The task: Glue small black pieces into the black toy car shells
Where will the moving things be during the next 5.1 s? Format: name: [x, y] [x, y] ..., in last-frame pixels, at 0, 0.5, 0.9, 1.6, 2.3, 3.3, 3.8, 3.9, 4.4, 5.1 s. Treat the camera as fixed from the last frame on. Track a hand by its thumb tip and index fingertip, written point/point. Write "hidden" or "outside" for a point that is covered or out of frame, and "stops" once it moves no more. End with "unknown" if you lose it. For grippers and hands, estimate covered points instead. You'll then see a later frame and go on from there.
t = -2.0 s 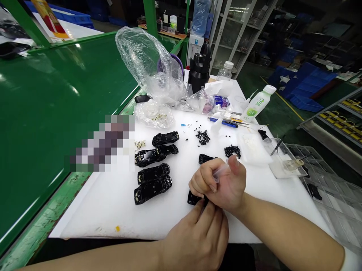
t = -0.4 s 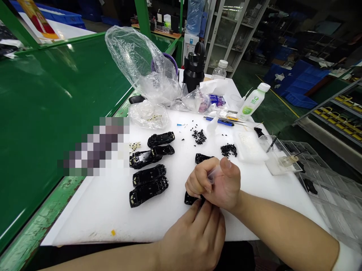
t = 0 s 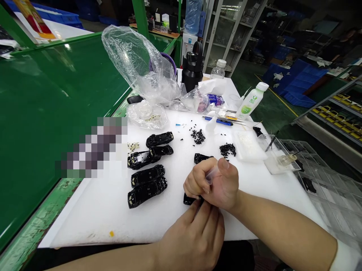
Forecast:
glue syringe with blue tip: [211, 175] [211, 176] [221, 153] [215, 179] [211, 183] [212, 183] [211, 182] [211, 181] [209, 168] [246, 119]
left hand: [218, 238]/[224, 215] [218, 238]/[223, 214] [219, 239]/[224, 214] [219, 241]/[224, 222] [219, 240]/[222, 222] [219, 238]/[223, 221] [218, 237]/[223, 222] [218, 237]/[223, 221] [219, 240]/[224, 217] [217, 229]/[221, 214]
right hand: [224, 154]/[213, 192] [222, 158]/[211, 194] [262, 130]/[232, 164] [234, 155]/[218, 200] [222, 164]/[213, 202] [224, 164]/[214, 202] [224, 167]/[213, 203] [225, 167]/[211, 202] [224, 143]/[210, 180] [243, 115]/[238, 118]

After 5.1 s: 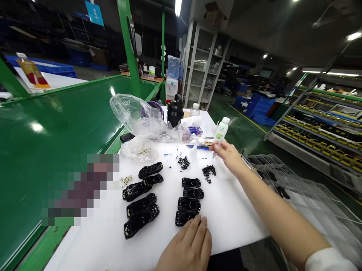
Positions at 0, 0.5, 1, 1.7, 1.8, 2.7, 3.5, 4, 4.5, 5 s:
glue syringe with blue tip: [216, 148] [209, 145] stops
left hand: [207, 247]/[209, 231] [204, 240]/[207, 232] [202, 205]/[199, 214] [182, 168]/[182, 174] [183, 167]/[182, 172] [179, 176]/[176, 180] [181, 161]/[183, 163] [170, 162]/[169, 169] [151, 141]/[145, 148] [117, 176]/[119, 181]
right hand: [213, 145]/[211, 146] [207, 139]/[207, 138] [219, 158]/[216, 158] [214, 167]/[212, 169] [211, 169]/[208, 170] [192, 180]/[190, 182] [213, 161]/[207, 163] [208, 171]/[201, 172] [208, 171]/[205, 176] [209, 178]/[207, 182]

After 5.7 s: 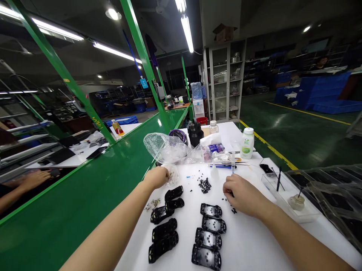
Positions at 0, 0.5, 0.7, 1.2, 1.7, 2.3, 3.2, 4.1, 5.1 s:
tiny gold headlight piece: hidden hidden hidden hidden [176, 182] [205, 201] hidden [164, 258] [180, 247]
left hand: [168, 179]/[166, 176] [167, 180]/[166, 177] [166, 181]/[165, 178] [169, 178]/[167, 176] [179, 178]/[176, 183] [205, 197]/[205, 199] [195, 238]/[200, 235] [162, 255]/[166, 259] [182, 248]/[185, 256]
right hand: [229, 193]/[227, 199] [221, 199]/[220, 205] [221, 200]/[219, 207] [220, 202]/[219, 208] [216, 201]/[212, 205] [205, 207]/[204, 206] [204, 236]/[204, 243] [203, 264]/[195, 264] [206, 241]/[193, 223]

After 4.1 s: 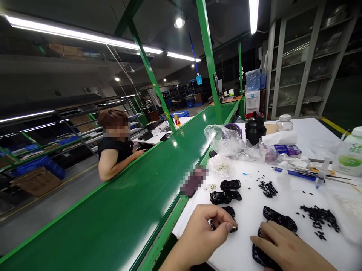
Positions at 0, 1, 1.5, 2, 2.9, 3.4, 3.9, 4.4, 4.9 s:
black toy car shell: hidden [279, 232] [280, 229] [277, 226] [280, 223] [282, 224] [281, 224] [282, 223] [280, 226]
tiny gold headlight piece: [234, 227] [251, 227] [260, 227] [258, 224] [254, 216] [257, 214] [257, 216] [257, 214] [258, 213]
left hand: [233, 225]/[235, 229] [252, 230]/[254, 237] [263, 225]/[261, 231] [259, 220]/[259, 227] [252, 212]/[253, 220] [256, 213]/[254, 213] [256, 215]/[255, 214] [258, 215]/[257, 216] [263, 213]/[259, 217]
right hand: [268, 257]/[259, 251] [277, 238]/[262, 214] [276, 233]/[268, 213] [273, 230]/[268, 209] [277, 232]/[273, 212] [279, 237]/[278, 212] [279, 240]/[282, 215] stops

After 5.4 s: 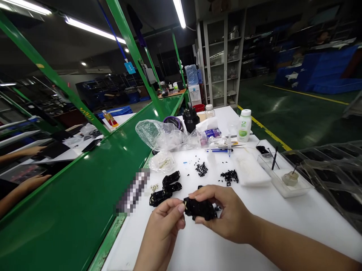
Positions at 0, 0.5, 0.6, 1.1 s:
black toy car shell: [200, 209] [193, 213] [198, 211] [199, 209]
tiny gold headlight piece: [185, 205] [178, 210] [183, 206] [184, 209]

